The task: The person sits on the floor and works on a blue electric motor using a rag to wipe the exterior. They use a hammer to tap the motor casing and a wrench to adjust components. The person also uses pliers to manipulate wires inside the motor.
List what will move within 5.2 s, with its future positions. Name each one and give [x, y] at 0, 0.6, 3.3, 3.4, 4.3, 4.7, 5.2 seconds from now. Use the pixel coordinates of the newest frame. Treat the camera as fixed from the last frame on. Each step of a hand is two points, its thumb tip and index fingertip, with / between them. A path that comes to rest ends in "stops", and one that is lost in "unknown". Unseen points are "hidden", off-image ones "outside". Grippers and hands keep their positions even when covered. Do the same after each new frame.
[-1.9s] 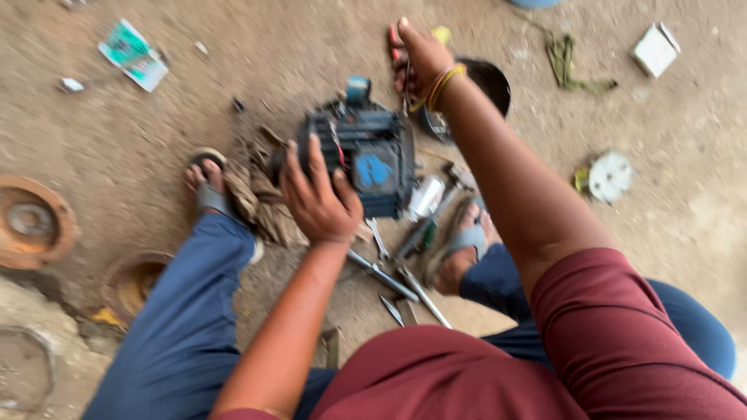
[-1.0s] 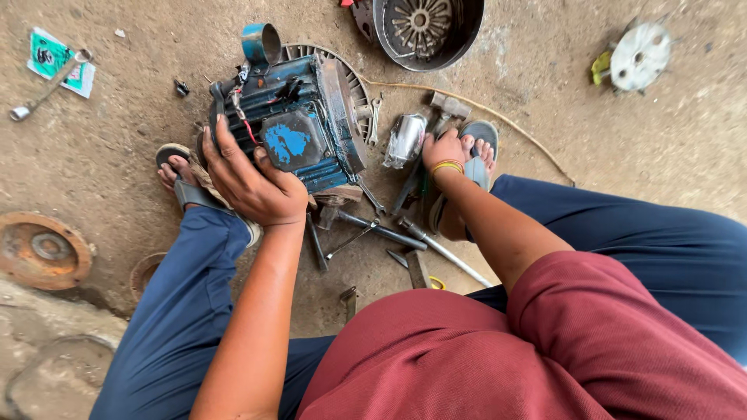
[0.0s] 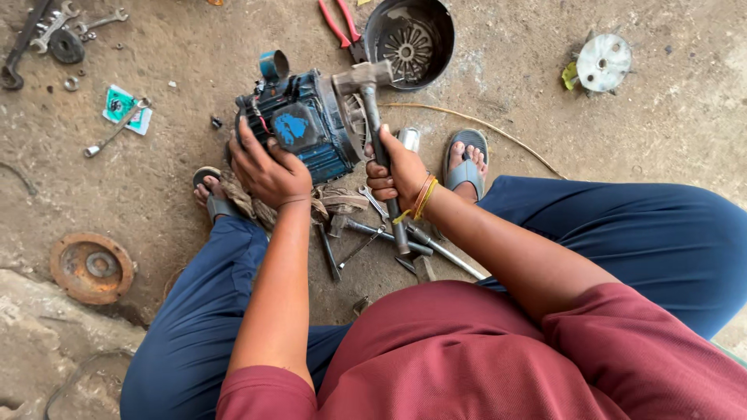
blue electric motor: [296, 123] [291, 120] [300, 106] [300, 105] [295, 113] [293, 139] [295, 142]
metal-handled sledge hammer: [376, 131] [480, 76] [486, 102] [481, 93] [384, 123] [512, 116] [436, 167]
left hand: [269, 139]/[239, 117] [266, 136]/[234, 114] [264, 122]/[234, 102] [265, 122]/[235, 102] [261, 128]/[232, 107] [261, 147]/[230, 127] [263, 145]/[234, 124]
right hand: [386, 125]/[373, 151] [481, 59]/[455, 84] [526, 38]/[497, 58] [533, 54]/[500, 60] [388, 109]/[386, 141] [537, 96]/[505, 122] [433, 156]/[431, 182]

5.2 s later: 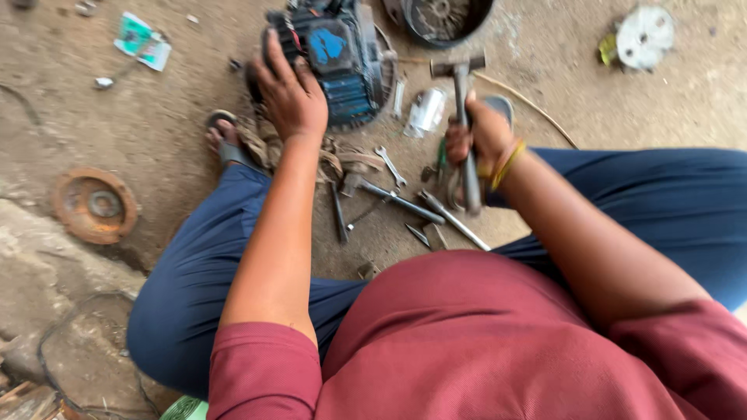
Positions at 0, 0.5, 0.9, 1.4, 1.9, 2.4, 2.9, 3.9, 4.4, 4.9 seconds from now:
blue electric motor: [328, 61] [324, 46] [323, 22] [323, 2] [315, 8] [306, 30] [300, 22] [308, 22] [308, 20] [311, 14]
metal-handled sledge hammer: [463, 114] [469, 93] [442, 94] stops
small open-ended wrench: [399, 97] [399, 97] [399, 97] [407, 94] [415, 90] outside outside outside outside outside
left hand: [295, 59]/[268, 32] [281, 36]/[264, 20] [281, 18]/[262, 2] [284, 3]/outside [285, 8]/outside [280, 23]/[256, 3] [273, 18]/outside [281, 19]/outside [282, 19]/outside [283, 14]/outside
right hand: [468, 92]/[463, 118] [462, 79]/[479, 83] [421, 73]/[431, 76] [406, 59]/[402, 54] [410, 79]/[407, 68] outside outside outside outside unknown

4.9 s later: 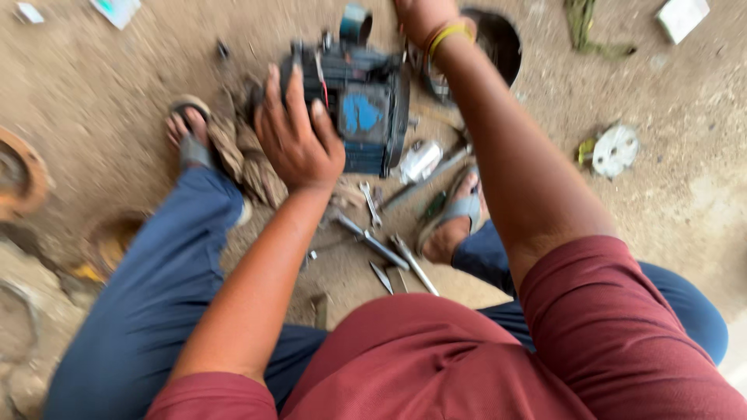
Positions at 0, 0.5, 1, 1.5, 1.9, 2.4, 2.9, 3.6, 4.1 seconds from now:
blue electric motor: [347, 111] [345, 117] [341, 117] [337, 118] [334, 117] [343, 111] [338, 100] stops
small open-ended wrench: [420, 47] [432, 49] [414, 72] [396, 86] [395, 71] [410, 64] [396, 43] [394, 40] [393, 33]
left hand: [316, 103]/[294, 69] [314, 110]/[292, 75] [312, 108]/[289, 73] [310, 107]/[285, 71] [309, 105]/[284, 69] [316, 103]/[289, 61] [311, 91]/[279, 50] [311, 92]/[283, 48] [314, 90]/[286, 47]

